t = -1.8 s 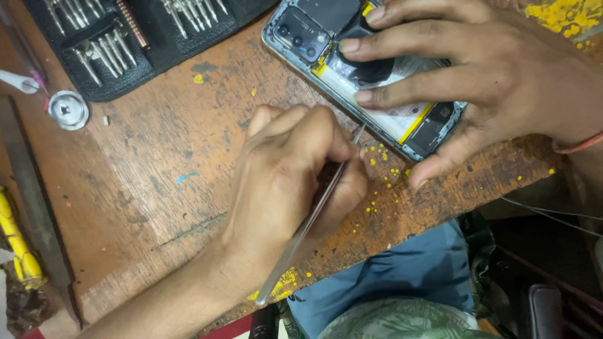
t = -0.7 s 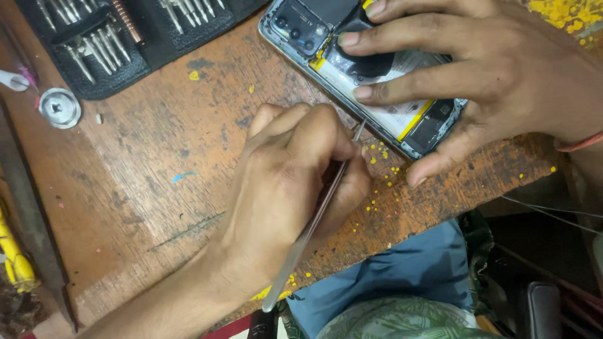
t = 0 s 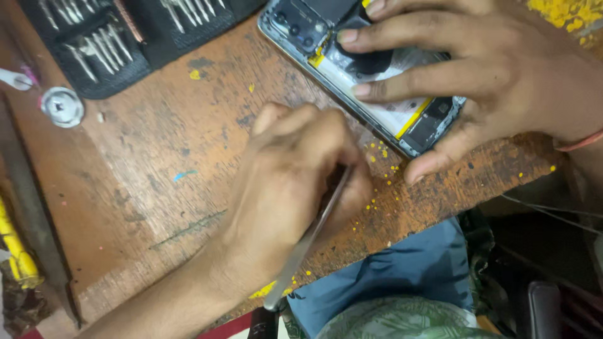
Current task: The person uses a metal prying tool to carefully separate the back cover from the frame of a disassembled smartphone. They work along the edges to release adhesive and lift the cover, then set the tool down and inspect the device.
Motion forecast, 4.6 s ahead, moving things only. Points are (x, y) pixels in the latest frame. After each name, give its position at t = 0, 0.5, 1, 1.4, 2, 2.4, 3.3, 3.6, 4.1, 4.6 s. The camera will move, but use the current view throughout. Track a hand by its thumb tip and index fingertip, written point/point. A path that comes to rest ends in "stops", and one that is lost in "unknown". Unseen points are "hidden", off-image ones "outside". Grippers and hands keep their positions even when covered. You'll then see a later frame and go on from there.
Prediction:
metal tweezers: (317, 226) (313, 214) (317, 218) (321, 220) (320, 216) (327, 233) (337, 236) (335, 236) (334, 233) (337, 237)
opened smartphone: (364, 64) (363, 61) (363, 60) (364, 59) (362, 61) (361, 59) (361, 52) stops
left hand: (358, 178)/(347, 173) (356, 169)/(345, 157) (363, 173)/(349, 165) (372, 177)/(358, 164) (367, 174)/(353, 165) (378, 183)/(362, 179) (383, 187)/(372, 180) (384, 185)/(377, 181) (381, 178)/(368, 174) (380, 183)/(374, 180)
right hand: (426, 176)/(373, 94) (424, 177)/(367, 91) (423, 178)/(373, 89) (426, 179)/(372, 89) (425, 173)/(365, 87) (420, 174)/(367, 87) (418, 170)/(379, 85) (416, 169)/(378, 83) (416, 172)/(382, 85) (415, 174)/(376, 85)

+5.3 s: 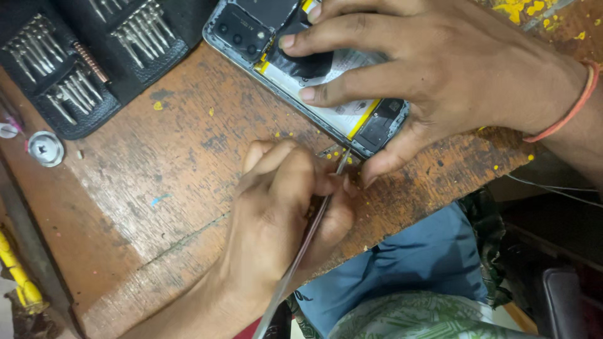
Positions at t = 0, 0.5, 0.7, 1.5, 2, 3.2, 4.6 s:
metal tweezers: (303, 249) (305, 250) (295, 243) (302, 249) (299, 247) (261, 249) (295, 249)
opened smartphone: (308, 67) (306, 65) (305, 65) (307, 66) (306, 66) (297, 61) (293, 62)
left hand: (341, 198)/(328, 189) (345, 197)/(333, 188) (339, 187)/(326, 184) (342, 188)/(330, 181) (336, 187)/(324, 183) (307, 183)/(281, 194) (336, 186)/(315, 184)
right hand: (387, 176)/(330, 95) (385, 171)/(335, 93) (387, 172)/(329, 94) (388, 175)/(329, 93) (389, 174)/(331, 95) (351, 155)/(352, 131) (372, 159)/(366, 115)

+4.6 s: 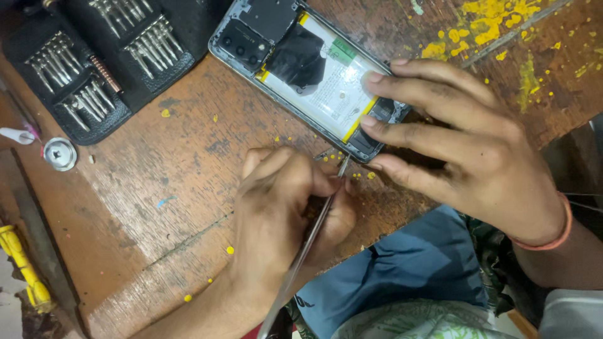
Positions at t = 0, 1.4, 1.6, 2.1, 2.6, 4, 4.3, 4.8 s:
left hand: (345, 192)/(327, 190) (343, 201)/(332, 196) (345, 198)/(335, 193) (343, 195)/(333, 191) (344, 197)/(334, 192) (353, 207)/(338, 195) (347, 198)/(329, 196) (345, 194)/(328, 185)

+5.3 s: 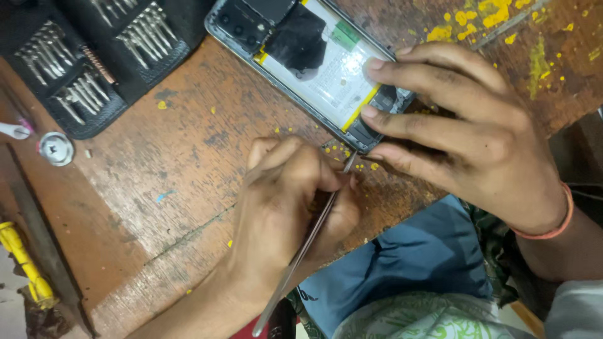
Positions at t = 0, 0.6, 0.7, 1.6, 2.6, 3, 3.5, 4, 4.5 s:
metal tweezers: (306, 245) (316, 240) (313, 239) (304, 242) (311, 243) (305, 237) (309, 235) (310, 232) (307, 241)
opened smartphone: (309, 62) (315, 61) (312, 60) (307, 56) (311, 60) (310, 57) (314, 49) (317, 45) (312, 52)
left hand: (351, 196)/(332, 190) (358, 198)/(343, 185) (359, 199)/(344, 186) (343, 190)/(324, 187) (346, 197)/(335, 186) (346, 192)/(333, 184) (345, 187)/(333, 174) (343, 182)/(330, 176) (354, 189)/(339, 188)
right hand: (380, 162)/(377, 119) (384, 159)/(378, 116) (384, 159)/(374, 117) (388, 152)/(419, 95) (369, 161)/(372, 85) (370, 159)/(373, 82) (372, 154)/(373, 85) (372, 155)/(377, 87) (406, 118)/(377, 86)

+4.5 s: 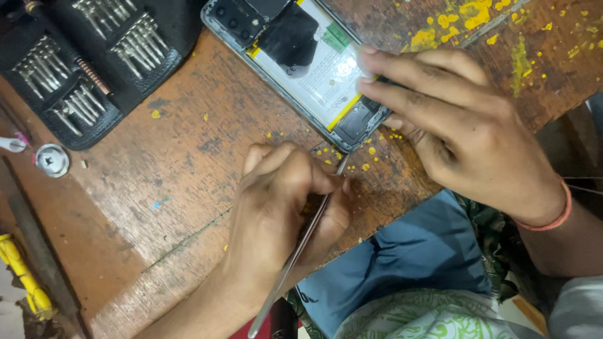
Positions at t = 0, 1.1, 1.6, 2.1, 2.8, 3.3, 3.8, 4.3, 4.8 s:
metal tweezers: (300, 248) (282, 249) (287, 243) (295, 237) (288, 242) (276, 241) (286, 243) (267, 246) (258, 242)
left hand: (346, 195)/(330, 194) (330, 194)/(314, 192) (326, 199)/(314, 198) (341, 194)/(328, 193) (339, 198)/(321, 196) (325, 193)/(310, 190) (339, 195)/(324, 195) (330, 184)/(312, 185) (322, 177)/(304, 175)
right hand: (397, 121)/(366, 91) (395, 136)/(364, 121) (372, 150)/(357, 126) (376, 148)/(360, 127) (377, 151)/(358, 129) (374, 147)/(356, 126) (374, 147)/(354, 127) (373, 152)/(354, 133) (374, 167)/(359, 149)

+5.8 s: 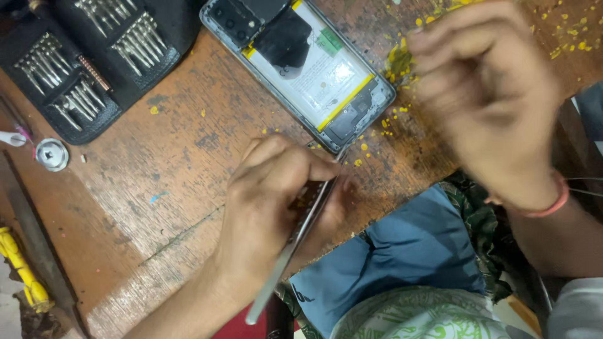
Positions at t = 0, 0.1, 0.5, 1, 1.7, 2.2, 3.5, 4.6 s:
metal tweezers: (297, 237) (297, 236) (294, 228) (289, 224) (290, 220) (238, 216) (329, 216) (348, 273)
opened smartphone: (297, 60) (297, 60) (303, 55) (301, 52) (301, 56) (306, 48) (341, 32) (341, 32)
left hand: (336, 189)/(327, 175) (333, 194)/(330, 173) (339, 189)/(336, 172) (339, 182)/(331, 170) (345, 179)/(339, 167) (307, 180)/(300, 163) (352, 179)/(346, 182) (383, 203)/(396, 189)
right hand: (396, 104)/(409, 70) (382, 124)/(388, 94) (374, 141)/(364, 114) (373, 142)/(365, 116) (368, 156)/(362, 134) (360, 137)/(369, 119) (423, 190)/(426, 177) (381, 160)/(369, 148)

